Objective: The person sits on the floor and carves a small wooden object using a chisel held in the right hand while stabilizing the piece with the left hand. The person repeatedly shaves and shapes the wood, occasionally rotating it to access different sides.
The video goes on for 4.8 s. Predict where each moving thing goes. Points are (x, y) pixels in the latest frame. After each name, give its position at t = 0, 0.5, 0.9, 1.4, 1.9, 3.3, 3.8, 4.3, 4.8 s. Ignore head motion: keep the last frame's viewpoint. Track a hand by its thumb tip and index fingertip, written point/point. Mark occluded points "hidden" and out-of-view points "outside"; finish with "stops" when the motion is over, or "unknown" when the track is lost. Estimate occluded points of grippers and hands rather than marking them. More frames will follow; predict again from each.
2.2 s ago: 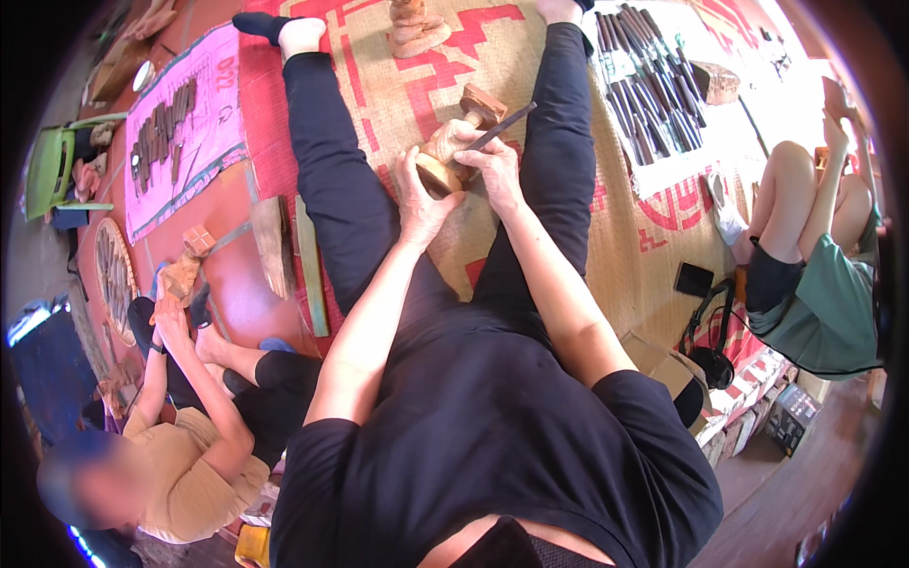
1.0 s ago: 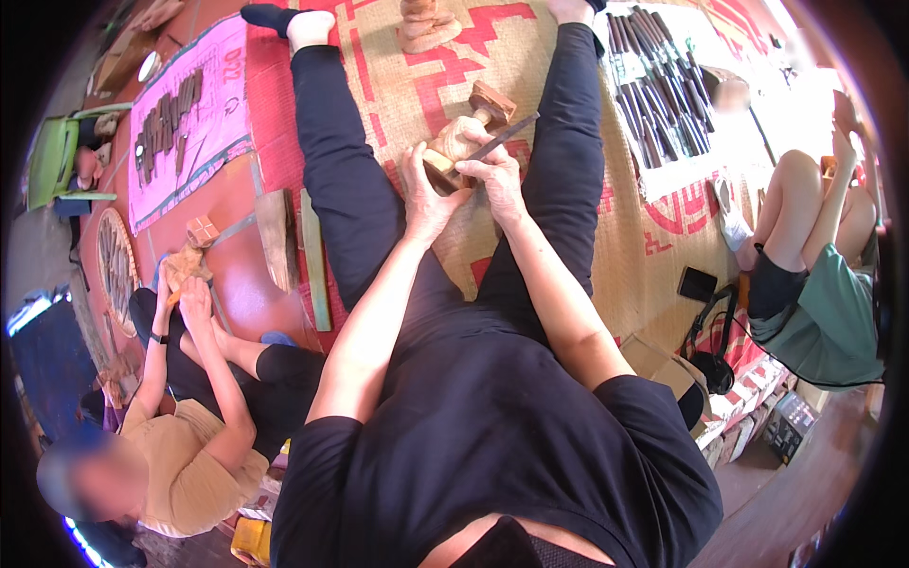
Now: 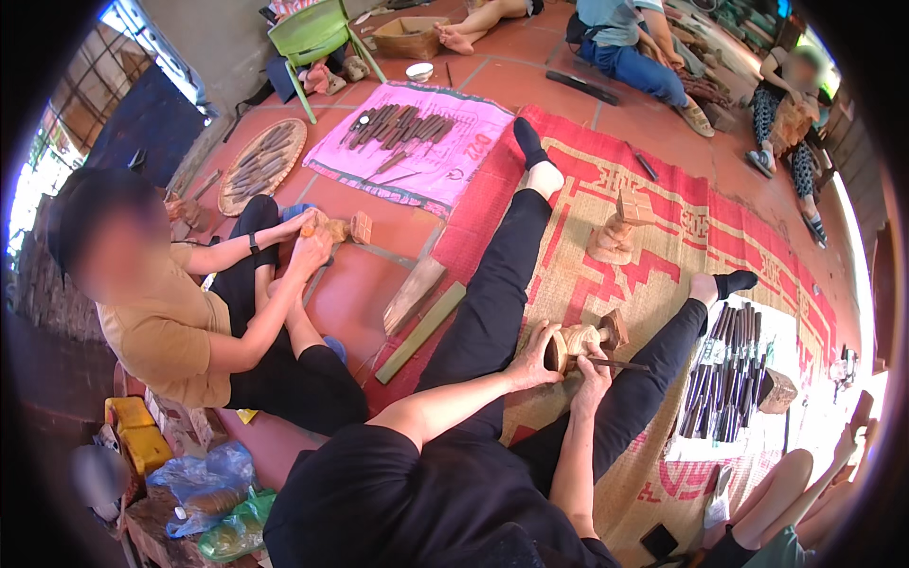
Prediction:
dark metal chisel: (614, 364) (614, 357) (612, 356) (613, 352) (614, 354) (609, 351) (613, 352) (606, 347) (603, 342)

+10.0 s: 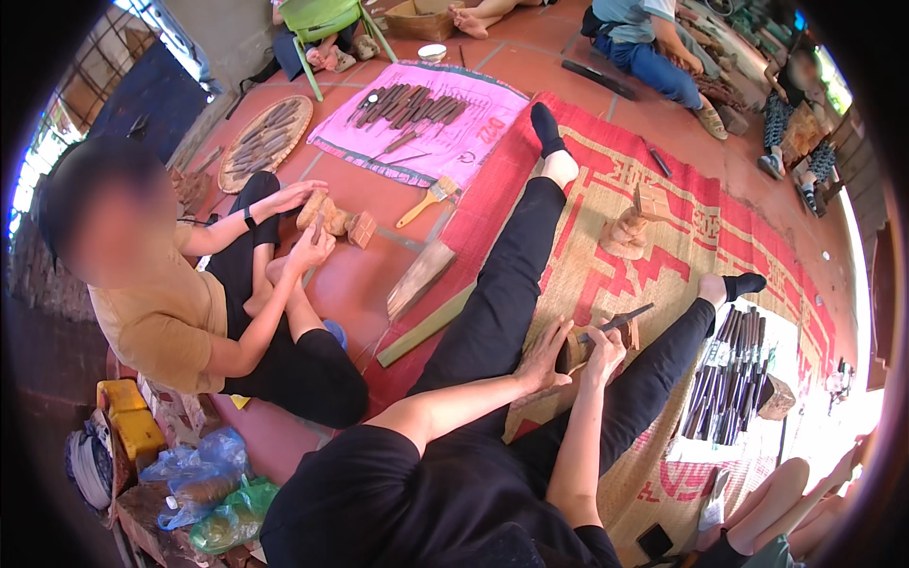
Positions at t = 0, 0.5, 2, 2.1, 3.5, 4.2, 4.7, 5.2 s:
dark metal chisel: (618, 322) (618, 321) (620, 334) (621, 332) (629, 359) (618, 343) stops
left hand: (568, 380)/(569, 321) (568, 379)/(569, 320) (567, 378)/(568, 321) (567, 378)/(568, 321) (561, 320)/(562, 318) (561, 371)/(555, 314) stops
right hand: (592, 330)/(593, 333) (591, 329)/(592, 337) (594, 337)/(597, 341) (594, 337)/(596, 339) (597, 348)/(603, 353) (585, 341)/(588, 345) (586, 343)/(589, 346) (580, 347)/(584, 349)

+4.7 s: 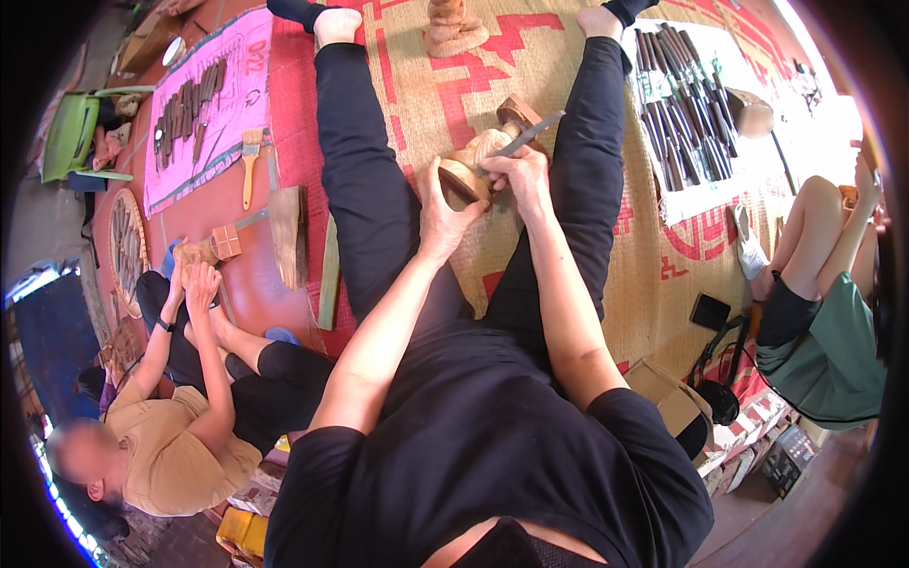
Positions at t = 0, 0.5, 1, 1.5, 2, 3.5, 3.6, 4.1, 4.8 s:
left hand: (486, 205)/(437, 158) (484, 204)/(436, 158) (484, 203)/(435, 157) (484, 202)/(436, 156) (492, 203)/(440, 155) (502, 202)/(447, 153) stops
right hand: (487, 163)/(493, 163) (483, 171)/(489, 170) (488, 165)/(493, 164) (493, 167)/(500, 167) (504, 163)/(508, 161) (502, 156)/(507, 154) (504, 154)/(508, 152) (503, 149)/(507, 147) (494, 151)/(497, 148)

